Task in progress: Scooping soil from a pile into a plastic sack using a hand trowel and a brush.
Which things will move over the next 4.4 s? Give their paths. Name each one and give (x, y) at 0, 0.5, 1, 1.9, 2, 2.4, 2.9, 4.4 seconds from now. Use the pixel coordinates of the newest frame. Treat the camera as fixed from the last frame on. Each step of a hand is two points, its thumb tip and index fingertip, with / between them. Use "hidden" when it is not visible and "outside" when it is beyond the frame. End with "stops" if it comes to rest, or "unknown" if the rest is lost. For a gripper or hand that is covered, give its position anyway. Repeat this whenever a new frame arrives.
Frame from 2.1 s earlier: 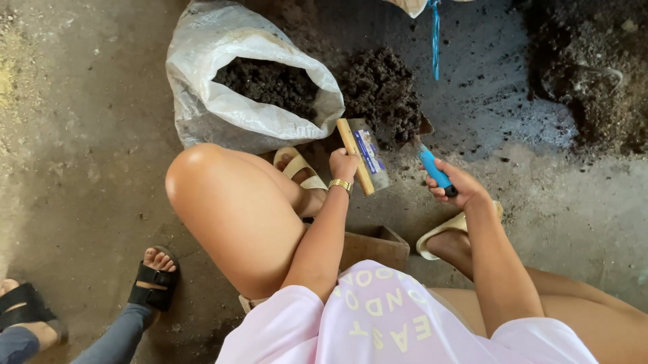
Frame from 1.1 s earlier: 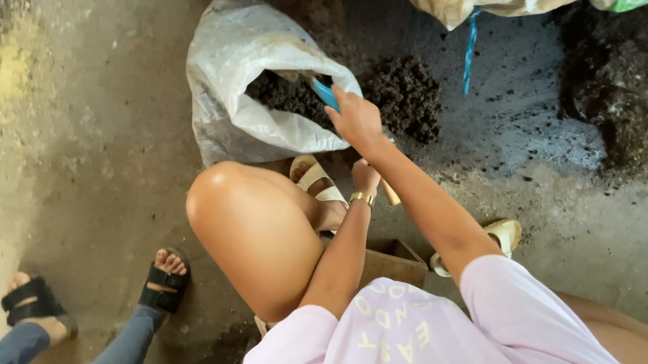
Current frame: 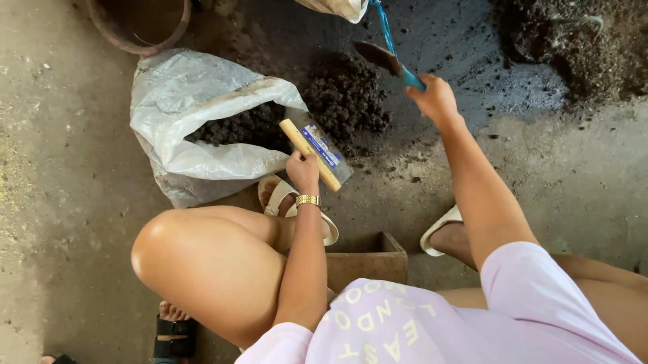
hand trowel with blue handle: (397, 69) (370, 125) (360, 138) (347, 103) (360, 117) (391, 89) (452, 78) (404, 94)
wide scraper with wooden handle and blue label: (317, 151) (323, 149) (299, 154) (306, 152) (304, 153) (312, 151) (312, 152) (317, 148)
left hand: (315, 155)/(310, 151) (318, 155)/(315, 154) (295, 159)/(293, 158) (299, 158)/(297, 156) (300, 158)/(298, 155) (307, 157)/(304, 156) (308, 158)/(305, 159) (313, 153)/(309, 153)
right hand: (406, 91)/(413, 82) (383, 153)/(393, 141) (376, 168)/(385, 153) (358, 133)/(367, 118) (371, 145)/(382, 130) (394, 118)/(407, 111) (449, 93)/(455, 96) (417, 118)/(422, 107)

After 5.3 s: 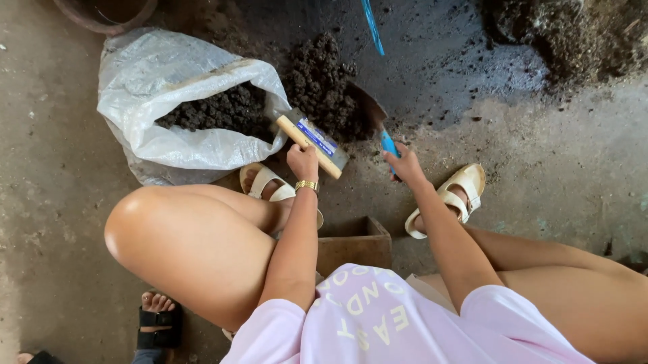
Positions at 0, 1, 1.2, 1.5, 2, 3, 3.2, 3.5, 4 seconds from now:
hand trowel with blue handle: (381, 129) (364, 146) (363, 144) (367, 143) (363, 139) (201, 82) (225, 90) (287, 94) (368, 59)
wide scraper with wooden handle and blue label: (314, 142) (328, 135) (338, 127) (319, 124) (326, 148) (306, 126) (319, 161) (322, 152) (294, 152)
left hand: (312, 149)/(308, 149) (332, 142)/(328, 141) (340, 141)/(337, 139) (318, 132)/(316, 132) (321, 153)/(314, 148) (309, 162)/(300, 171) (318, 158)/(316, 154) (317, 156)/(313, 154) (291, 157)/(288, 155)
right hand: (383, 152)/(393, 145) (363, 166)/(367, 165) (364, 163)/(365, 165) (374, 155)/(369, 165) (376, 149)/(375, 165) (221, 107)/(224, 91) (246, 116)/(242, 89) (308, 124)/(309, 98) (372, 83)/(379, 67)

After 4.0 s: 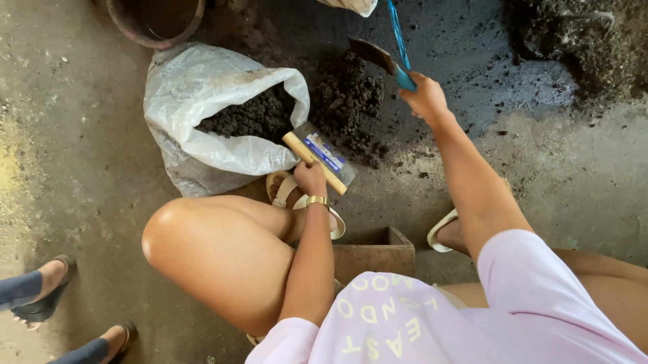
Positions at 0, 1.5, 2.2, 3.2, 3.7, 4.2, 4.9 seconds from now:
hand trowel with blue handle: (395, 70) (359, 134) (386, 162) (438, 157) (472, 181) (479, 166) (440, 174)
wide scraper with wooden handle and blue label: (320, 158) (285, 147) (303, 148) (338, 163) (346, 168) (348, 141) (334, 147)
left hand: (317, 162)/(313, 161) (282, 154)/(280, 154) (299, 155)/(296, 154) (333, 168)/(328, 166) (341, 173)/(337, 173) (342, 149)/(339, 156) (330, 155)/(324, 153)
right hand: (398, 93)/(405, 78) (389, 160)/(374, 142) (423, 177)/(401, 164) (454, 191)/(456, 165) (497, 197)/(496, 183) (508, 181)/(497, 165) (466, 184)/(460, 171)

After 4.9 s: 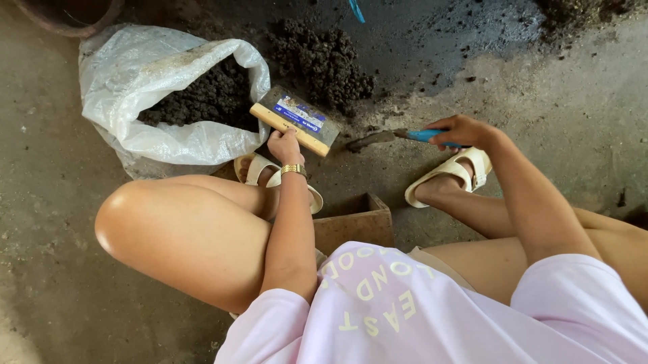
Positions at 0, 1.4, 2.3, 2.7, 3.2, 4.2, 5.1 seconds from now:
hand trowel with blue handle: (405, 133) (360, 104) (355, 126) (362, 134) (348, 121) (162, 99) (323, 82)
wide scraper with wooden handle and blue label: (296, 120) (307, 115) (314, 116) (304, 138) (304, 135) stops
left hand: (292, 129)/(286, 128) (304, 121)/(300, 120) (315, 119)/(312, 120) (302, 140)/(300, 140) (300, 140)/(297, 140) (286, 140)/(285, 138) (299, 138)/(295, 137)
right hand: (431, 140)/(425, 127) (361, 126)/(371, 126) (359, 139)/(361, 145) (370, 145)/(371, 152) (360, 129)/(364, 135) (181, 107)/(167, 88) (343, 103)/(346, 91)

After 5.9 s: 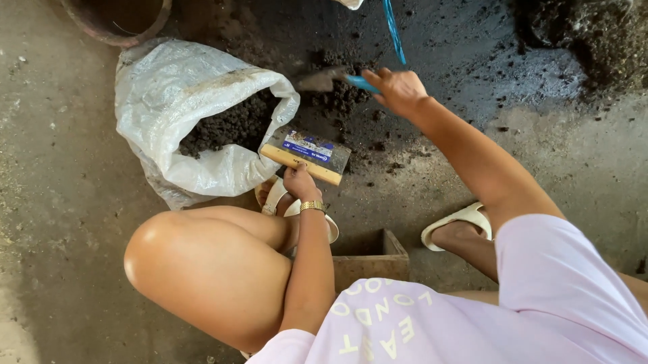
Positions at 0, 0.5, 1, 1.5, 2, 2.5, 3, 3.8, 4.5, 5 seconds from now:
hand trowel with blue handle: (342, 77) (408, 37) (377, 90) (461, 44) (407, 87) (388, 76) (357, 77) (438, 116) (370, 161) (371, 160)
wide scraper with wooden handle and blue label: (306, 155) (313, 156) (313, 154) (318, 156) (316, 154) (318, 154) (318, 155) (324, 157) (328, 155) (352, 137)
left hand: (300, 163)/(304, 169) (307, 163)/(311, 165) (309, 163)/(304, 161) (312, 165)/(307, 162) (312, 164)/(307, 161) (312, 162)/(311, 172) (313, 163)/(313, 168) (320, 163)/(315, 161) (329, 159)/(325, 159) (358, 158)/(350, 153)
right hand: (375, 92)/(362, 70) (415, 65)/(425, 38) (403, 107)/(393, 84) (462, 68)/(470, 52) (424, 113)/(425, 94) (409, 95)/(406, 77) (385, 94)/(373, 70) (442, 141)/(449, 126) (369, 188)/(376, 175) (363, 183)/(368, 175)

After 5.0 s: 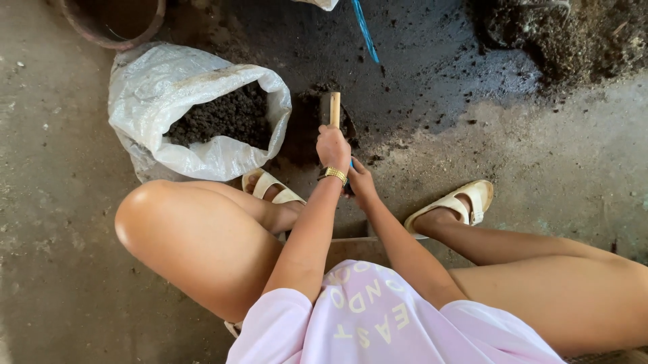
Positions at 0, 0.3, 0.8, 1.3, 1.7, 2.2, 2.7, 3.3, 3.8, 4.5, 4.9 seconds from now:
hand trowel with blue handle: (350, 142) (353, 144) (345, 148) (203, 120) (213, 111) (291, 113) (339, 83) (443, 54) (372, 84) (403, 101) (406, 120)
wide scraper with wooden handle and blue label: (332, 119) (305, 142) (309, 164) (317, 156) (324, 150) (306, 159) (298, 157) (299, 152) (297, 150) (303, 156) (303, 157)
left hand: (338, 138)/(331, 134) (302, 147)/(301, 148) (303, 167)/(301, 164) (308, 164)/(305, 162) (307, 163)/(308, 161) (302, 162)/(299, 161) (295, 161)/(289, 158) (294, 156)/(296, 159) (292, 158)/(289, 156) (298, 161)/(293, 158) (297, 162)/(292, 159)
right hand: (344, 162)/(349, 158) (364, 157)/(361, 158) (363, 152)/(362, 160) (221, 137)/(216, 117) (231, 133)/(218, 109) (310, 138)/(305, 113) (353, 107)/(350, 84) (442, 71)/(451, 61) (386, 107)/(384, 86) (415, 121)/(412, 103) (412, 143)/(417, 125)

